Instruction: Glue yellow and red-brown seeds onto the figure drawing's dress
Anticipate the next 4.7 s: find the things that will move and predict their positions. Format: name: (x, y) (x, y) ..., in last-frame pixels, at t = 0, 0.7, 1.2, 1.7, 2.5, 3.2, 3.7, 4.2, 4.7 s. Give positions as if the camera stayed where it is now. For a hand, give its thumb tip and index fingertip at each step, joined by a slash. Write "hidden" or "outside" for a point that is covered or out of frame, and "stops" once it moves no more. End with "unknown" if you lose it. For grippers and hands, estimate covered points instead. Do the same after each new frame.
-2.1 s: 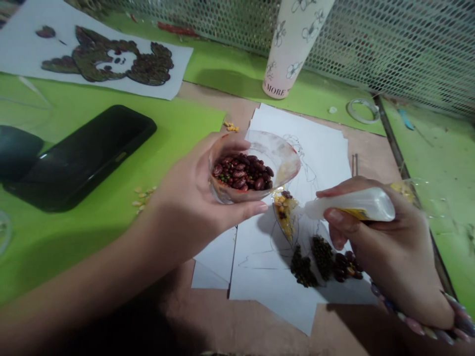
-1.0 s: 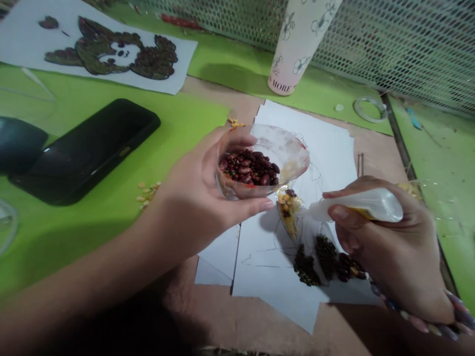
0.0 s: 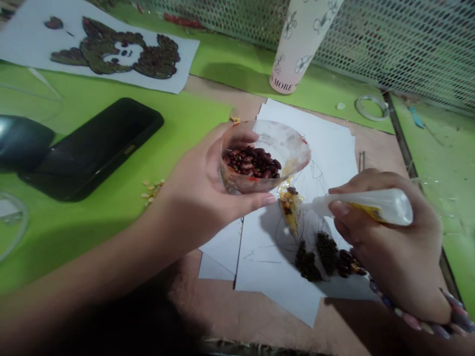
white glue bottle with yellow label: (364, 206) (384, 208) (369, 211) (377, 217) (410, 211) (356, 201) stops
left hand: (274, 197)/(263, 150) (274, 197)/(262, 150) (274, 197)/(262, 147) (275, 198)/(262, 147) (274, 197)/(258, 144) stops
right hand: (324, 200)/(339, 197) (342, 187)/(342, 196) (324, 195)/(326, 205) (328, 200)/(330, 205) (469, 139)/(449, 203) (344, 161)/(368, 196) (337, 165)/(361, 196) (339, 164)/(362, 196) (339, 161)/(360, 193)

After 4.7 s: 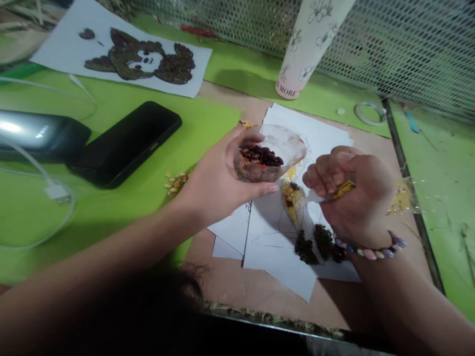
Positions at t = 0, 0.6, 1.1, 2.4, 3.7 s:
clear cup of red-brown beans: (268, 153) (267, 153) (269, 154) (264, 150) (257, 140)
white glue bottle with yellow label: (339, 189) (341, 194) (334, 189) (344, 182) (373, 198)
left hand: (278, 185)/(265, 143) (281, 185)/(265, 144) (276, 188)/(265, 146) (279, 184)/(263, 142) (280, 173)/(258, 132)
right hand: (329, 158)/(345, 183) (332, 163)/(348, 191) (334, 156)/(338, 185) (363, 139)/(345, 171) (345, 198)/(365, 195)

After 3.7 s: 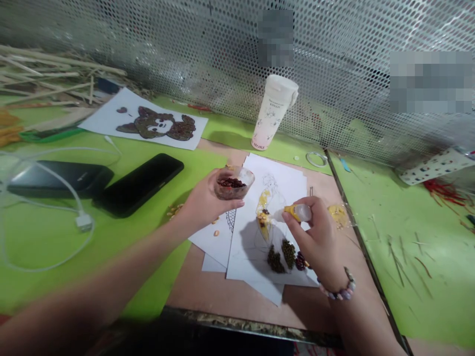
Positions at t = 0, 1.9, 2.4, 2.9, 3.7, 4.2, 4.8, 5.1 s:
clear cup of red-brown beans: (234, 183) hidden hidden (245, 185) stops
white glue bottle with yellow label: (295, 213) (335, 183) stops
small clear cup of yellow seeds: (338, 216) (338, 216) (338, 216) (338, 216) (312, 224) (298, 221) (296, 220) (294, 220)
right hand: (283, 214)/(293, 211) (330, 180)/(333, 175) (330, 186)/(333, 182) (361, 190)/(362, 189) (308, 238)/(309, 210) (290, 230)/(288, 205) (290, 229)/(285, 205) (288, 229)/(284, 206)

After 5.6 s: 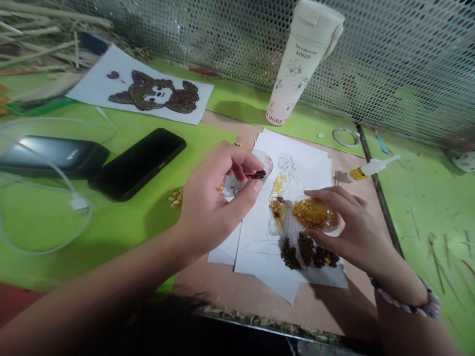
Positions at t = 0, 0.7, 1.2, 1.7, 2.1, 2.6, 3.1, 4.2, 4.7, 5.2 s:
left hand: (257, 181)/(263, 177) (255, 181)/(263, 174) (257, 181)/(262, 175) (282, 210)/(289, 208) (287, 205)/(284, 211) (291, 204)/(287, 210) (294, 200)/(287, 208) (288, 208)/(284, 213) (286, 211)/(282, 217) (286, 214)/(282, 218)
right hand: (308, 224)/(306, 196) (304, 222)/(299, 198) (305, 222)/(299, 197) (307, 226)/(305, 196) (309, 227)/(306, 196) (312, 230)/(307, 201) (311, 231)/(307, 203) (311, 226)/(311, 202) (313, 230)/(309, 205) (313, 231)/(307, 208)

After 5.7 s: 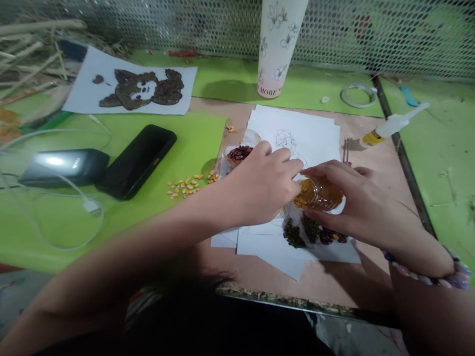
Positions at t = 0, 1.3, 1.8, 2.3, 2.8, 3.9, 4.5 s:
right hand: (308, 205)/(302, 179) (306, 202)/(301, 175) (307, 203)/(299, 172) (306, 202)/(300, 170) (309, 203)/(301, 171) (308, 203)/(299, 174) (308, 203)/(299, 175)

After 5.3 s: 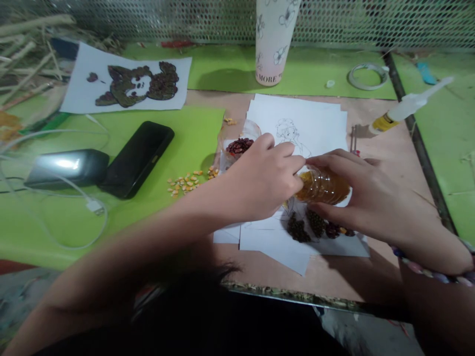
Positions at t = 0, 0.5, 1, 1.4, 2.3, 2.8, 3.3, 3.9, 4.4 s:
small clear cup of yellow seeds: (324, 184) (326, 186) (362, 160) (365, 164) (333, 160) stops
left hand: (281, 183)/(279, 189) (279, 179)/(275, 180) (280, 180)/(276, 187) (271, 197)/(266, 201) (265, 198)/(260, 199) (264, 199)/(262, 198) (261, 196)/(255, 199) stops
right hand: (312, 196)/(302, 166) (313, 197)/(305, 164) (340, 178)/(355, 143) (345, 171)/(371, 139) (293, 188)/(281, 188) (347, 155)/(339, 158) (295, 185)/(288, 186) (279, 182)/(286, 188) (304, 169)/(308, 177)

